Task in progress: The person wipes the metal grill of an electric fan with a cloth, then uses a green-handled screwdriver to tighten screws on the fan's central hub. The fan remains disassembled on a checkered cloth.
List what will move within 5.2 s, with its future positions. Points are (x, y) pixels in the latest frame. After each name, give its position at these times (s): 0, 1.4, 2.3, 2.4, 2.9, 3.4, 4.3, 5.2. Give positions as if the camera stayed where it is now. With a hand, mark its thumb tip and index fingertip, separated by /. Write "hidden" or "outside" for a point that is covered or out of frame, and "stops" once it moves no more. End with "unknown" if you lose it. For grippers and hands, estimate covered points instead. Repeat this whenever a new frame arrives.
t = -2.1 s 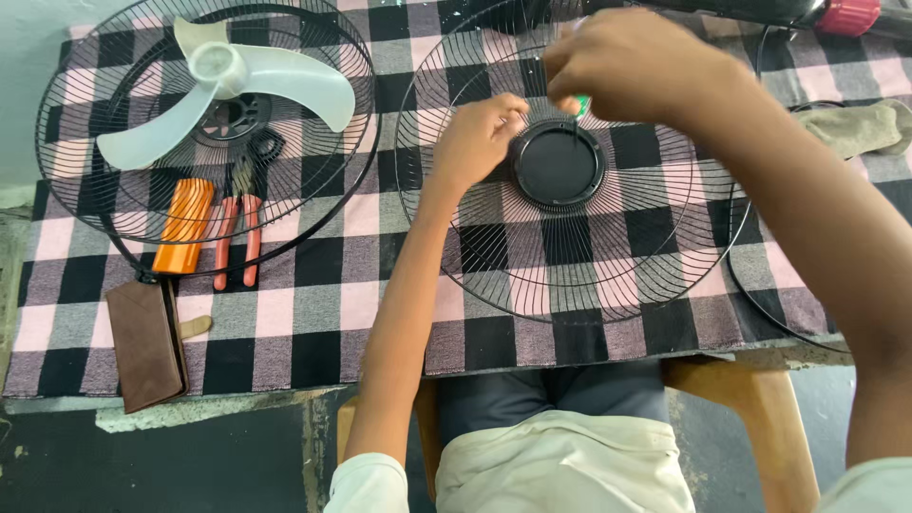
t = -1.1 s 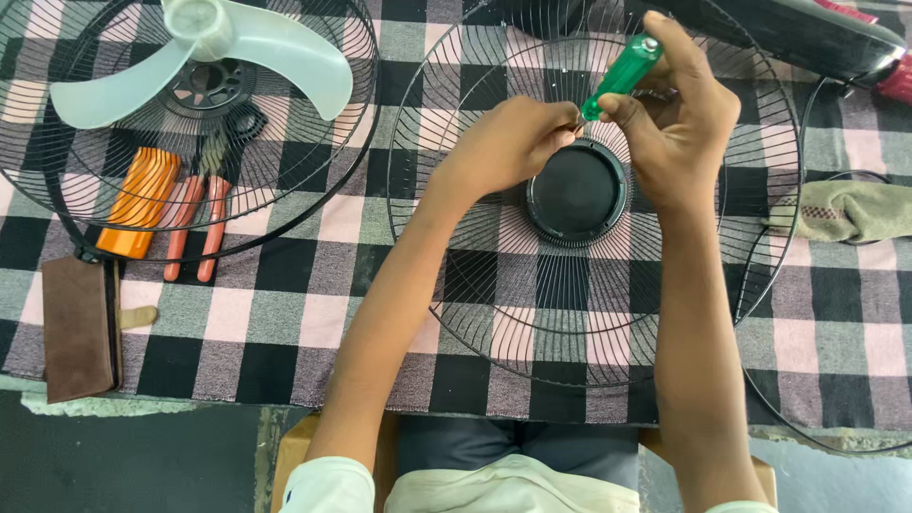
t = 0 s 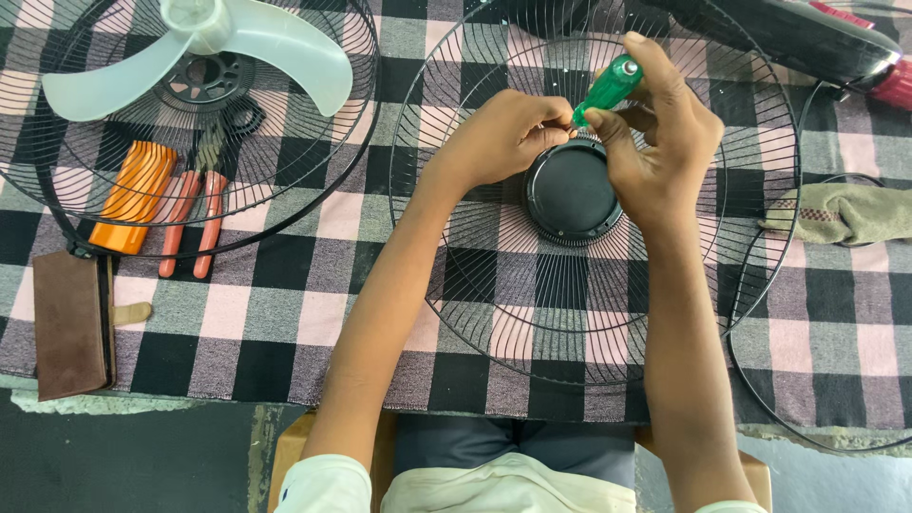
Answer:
green-handled screwdriver: (598, 97) (578, 103) (591, 90) (584, 98) (584, 106) (593, 106) stops
left hand: (571, 136)/(567, 126) (575, 138)/(556, 115) (587, 114)/(578, 99) (593, 119)/(569, 99) (586, 127)/(570, 110) (599, 134)/(567, 116) (594, 135)/(588, 113) (594, 144)/(598, 108)
right hand: (584, 103)/(632, 47) (571, 93)/(596, 51) (570, 89)/(594, 49) (571, 84)/(594, 46) (566, 95)/(588, 70) (572, 115)/(596, 72) (603, 109)/(620, 60) (587, 98)/(627, 55)

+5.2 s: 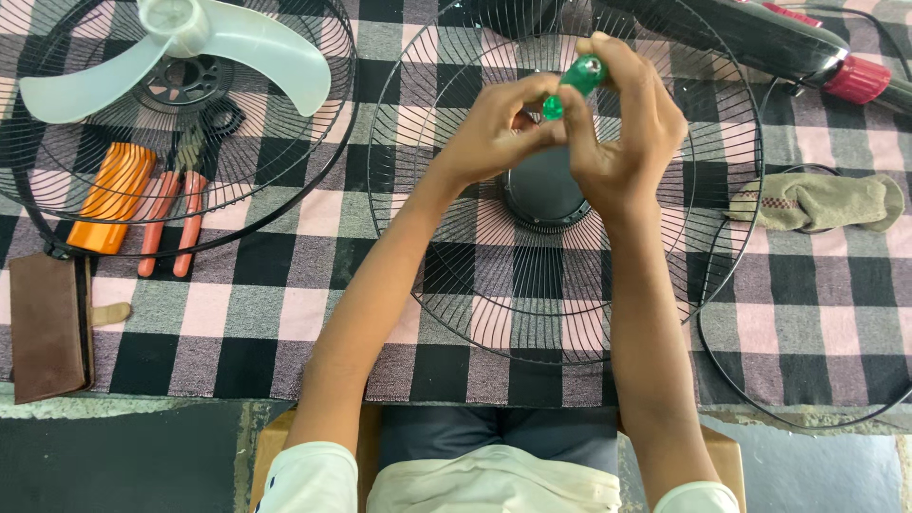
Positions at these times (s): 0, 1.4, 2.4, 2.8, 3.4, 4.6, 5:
green-handled screwdriver: (569, 88) (643, 88) (623, 83) (624, 85) (631, 77) (573, 136) (573, 136)
left hand: (569, 135)/(572, 101) (526, 172)/(519, 169) (342, 26)/(340, 31) (379, 81)/(378, 83) (497, 90)/(489, 77) (490, 177)/(498, 141) (489, 177)/(497, 144)
right hand: (559, 87)/(594, 45) (662, 53)/(701, 16) (647, 73)/(687, 28) (643, 70)/(683, 28) (626, 69)/(684, 27) (560, 122)/(589, 78) (555, 125)/(586, 82)

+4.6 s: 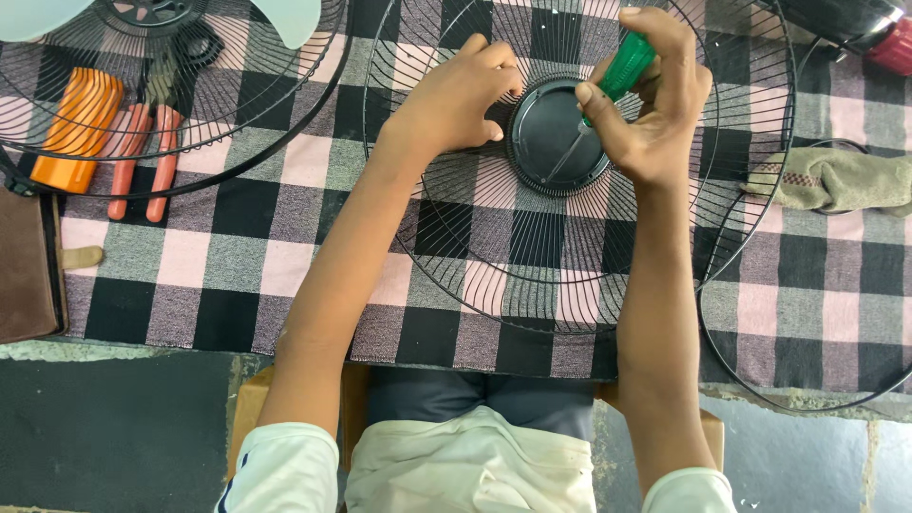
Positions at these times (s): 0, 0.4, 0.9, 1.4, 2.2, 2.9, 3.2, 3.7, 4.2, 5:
green-handled screwdriver: (601, 97) (601, 97) (585, 131) (597, 259) (711, 41) outside (656, 5) (574, 4) outside (559, 8)
black wire fan grill with solid round hub cap: (560, 135) (560, 135) (560, 135) (584, 155) outside outside outside outside stops
left hand: (498, 137)/(511, 96) (497, 138)/(510, 99) (489, 87)/(487, 46) (431, 19)/(421, 30) outside outside (531, 7)/outside (583, 28)/(598, 14) (578, 34)/outside (585, 16)/outside
right hand: (587, 78)/(630, 25) (581, 81)/(625, 30) (561, 149)/(586, 106) (575, 246)/(604, 278) (692, 25)/(757, 11) (739, 11)/outside (710, 39)/(678, 39) (612, 49)/(577, 36) (571, 18)/(585, 9) (561, 17)/outside

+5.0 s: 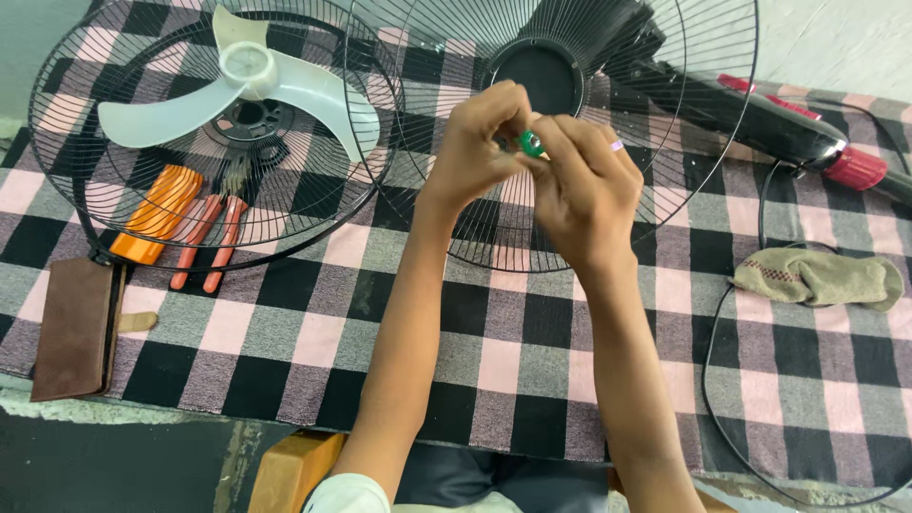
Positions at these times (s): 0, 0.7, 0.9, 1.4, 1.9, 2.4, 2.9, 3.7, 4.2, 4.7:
green-handled screwdriver: (529, 143) (550, 137) (569, 126) (559, 147) (519, 158) (526, 164) (532, 170) (580, 156) (587, 149) (592, 140)
left hand: (554, 145)/(520, 130) (559, 138)/(543, 124) (547, 149)/(564, 116) (544, 146)/(558, 127) (537, 155)/(542, 129) (531, 156)/(538, 145) (542, 161)/(539, 148) (570, 158)/(568, 135) (561, 155)/(569, 131) (525, 147)/(531, 109)
right hand: (532, 147)/(537, 118) (534, 143)/(526, 137) (566, 143)/(540, 122) (538, 140)/(560, 127) (516, 159)/(515, 138) (529, 174)/(484, 143) (521, 163)/(532, 142) (536, 145)/(587, 129) (586, 157)/(610, 121) (605, 146)/(620, 138)

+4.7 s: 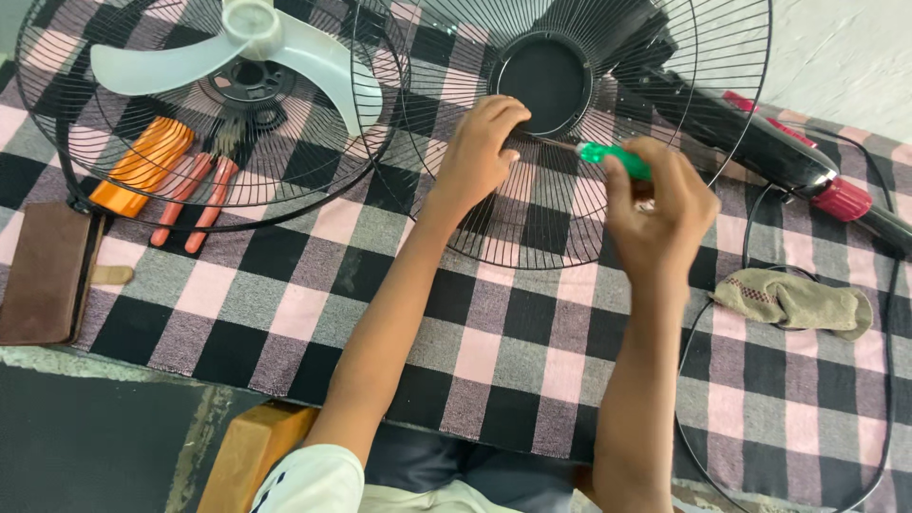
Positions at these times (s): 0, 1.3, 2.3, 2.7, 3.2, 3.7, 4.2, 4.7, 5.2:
green-handled screwdriver: (596, 154) (610, 164) (614, 183) (605, 187) (612, 175) (605, 175) (614, 167) (620, 171) (609, 167)
black wire fan grill with solid round hub cap: (540, 84) (572, 44) (597, 57) stops
left hand: (526, 157)/(536, 122) (422, 50)/(401, 32) (606, 166)/(623, 174) (600, 159)/(613, 158) (603, 151)/(616, 163) (605, 143)/(620, 166) (601, 149)/(625, 151) (610, 157)/(627, 147) (617, 157)/(624, 167)
right hand: (607, 161)/(622, 155) (612, 179)/(627, 167) (615, 205)/(629, 198) (597, 206)/(618, 197) (596, 211)/(630, 192) (607, 211)/(616, 193) (615, 203)/(630, 184) (616, 196)/(643, 173) (615, 207)/(596, 190)

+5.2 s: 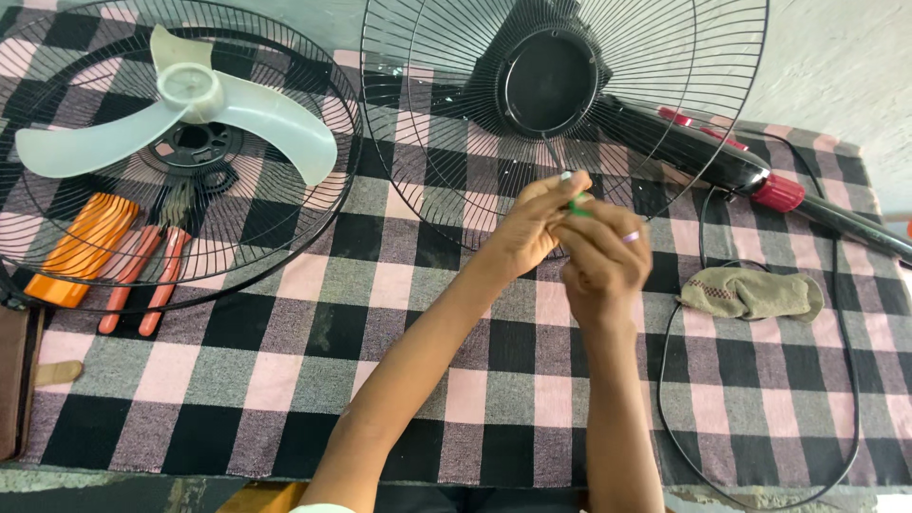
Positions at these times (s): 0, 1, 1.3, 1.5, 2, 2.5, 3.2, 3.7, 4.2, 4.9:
green-handled screwdriver: (573, 197) (562, 207) (553, 192) (536, 205) (551, 188) (551, 201) (551, 195) (550, 197) (528, 194) (425, 165)
black wire fan grill with solid round hub cap: (549, 83) (549, 83) (549, 83) (549, 83) (549, 83) (549, 83) (549, 83) (549, 83) (549, 83) (509, 158)
left hand: (576, 183)/(583, 190) (562, 193)/(575, 181) (554, 195)/(576, 180) (548, 188)/(567, 182) (538, 178)/(563, 183) (542, 175)/(567, 175) (540, 176)/(563, 168) (543, 178)/(569, 171) (534, 174)/(543, 174) (440, 133)/(454, 144)
right hand: (583, 233)/(564, 221) (553, 226)/(584, 212) (567, 233)/(554, 226) (540, 249)/(511, 234) (560, 225)/(559, 198) (538, 214)/(574, 189) (538, 222)/(567, 195) (551, 215)/(557, 200) (568, 245)/(565, 238) (631, 221)/(629, 212)

